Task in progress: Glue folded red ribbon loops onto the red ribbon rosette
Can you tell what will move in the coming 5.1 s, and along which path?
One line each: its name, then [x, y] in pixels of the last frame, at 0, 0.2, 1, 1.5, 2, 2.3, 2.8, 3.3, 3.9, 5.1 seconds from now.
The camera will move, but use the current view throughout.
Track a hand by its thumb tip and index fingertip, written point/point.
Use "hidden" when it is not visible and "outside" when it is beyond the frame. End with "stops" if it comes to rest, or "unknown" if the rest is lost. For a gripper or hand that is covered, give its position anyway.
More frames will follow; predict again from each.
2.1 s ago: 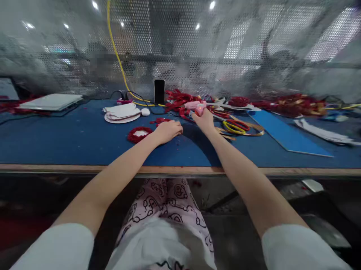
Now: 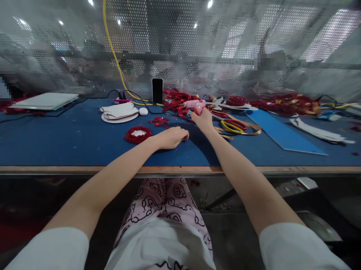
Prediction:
left hand: [181, 139]/[186, 142] [179, 138]/[184, 141] [180, 138]/[179, 142] [170, 139]/[171, 140] [177, 133]/[176, 137] [182, 137]/[177, 140] [179, 143]/[179, 145] [178, 130]/[177, 131] [168, 139]/[169, 138] [176, 127]/[174, 131]

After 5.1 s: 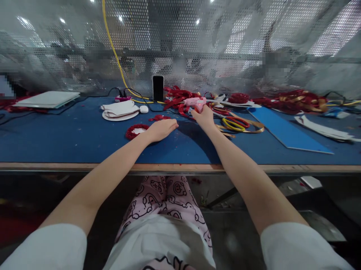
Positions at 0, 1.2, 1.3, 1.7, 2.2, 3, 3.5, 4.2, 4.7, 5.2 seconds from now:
left hand: [177, 125]/[175, 129] [186, 131]/[176, 130] [186, 129]/[179, 129] [188, 135]/[186, 132] [202, 154]/[207, 151] [181, 137]/[184, 138] [190, 143]/[193, 142] [200, 139]/[194, 140] [208, 172]/[227, 163] [168, 124]/[170, 125]

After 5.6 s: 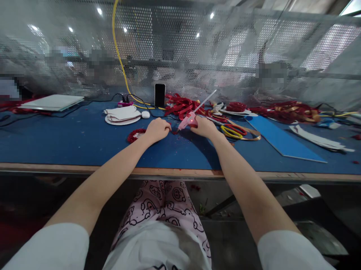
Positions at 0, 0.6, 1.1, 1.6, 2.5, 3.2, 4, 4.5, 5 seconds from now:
pink hot glue gun: [188, 121] [188, 121] [188, 121] [187, 120] [187, 119] [189, 115] [190, 127] stops
right hand: [192, 128]/[194, 123] [191, 128]/[193, 124] [193, 127]/[193, 124] [193, 127]/[193, 123] [193, 123]/[192, 119] [194, 121]/[195, 113] [194, 131]/[188, 130] [197, 117]/[199, 123] [198, 115]/[201, 121]

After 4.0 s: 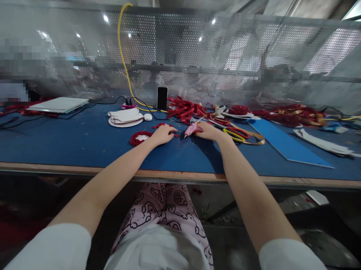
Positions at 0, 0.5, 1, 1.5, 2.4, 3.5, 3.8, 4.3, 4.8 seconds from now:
small red ribbon loop: [176, 136] [176, 136] [176, 136] [176, 136] [176, 136] [176, 136] [177, 128] stops
left hand: [173, 134]/[177, 132] [174, 134]/[176, 135] [175, 133]/[175, 136] [174, 134]/[174, 135] [172, 132]/[174, 134] [174, 133]/[176, 135] [174, 129]/[177, 130] [177, 128]/[179, 131] [179, 128]/[180, 130]
right hand: [196, 134]/[190, 133] [199, 120]/[201, 126] [200, 118]/[203, 124] [199, 118]/[202, 124] [200, 118]/[201, 125] [199, 119]/[201, 126] [192, 123]/[191, 124] [183, 129]/[181, 129] [185, 129]/[182, 129]

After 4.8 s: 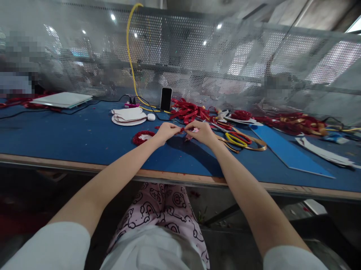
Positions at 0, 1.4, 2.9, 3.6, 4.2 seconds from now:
left hand: [181, 130]/[183, 132] [183, 125]/[180, 119] [181, 132]/[183, 125] [180, 139]/[182, 118] [178, 138]/[182, 121]
right hand: [188, 131]/[185, 131] [185, 130]/[185, 126] [186, 133]/[183, 133] [183, 136]/[180, 137] [182, 136]/[180, 137]

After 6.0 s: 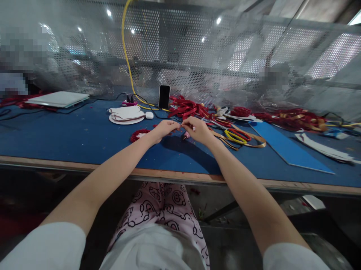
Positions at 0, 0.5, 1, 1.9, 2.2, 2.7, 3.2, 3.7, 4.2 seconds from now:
right hand: [183, 126]/[182, 127] [183, 126]/[182, 127] [185, 126]/[184, 126] [184, 127]/[183, 127] [185, 127]/[183, 127] [184, 125]/[182, 127] [197, 114]/[193, 120] stops

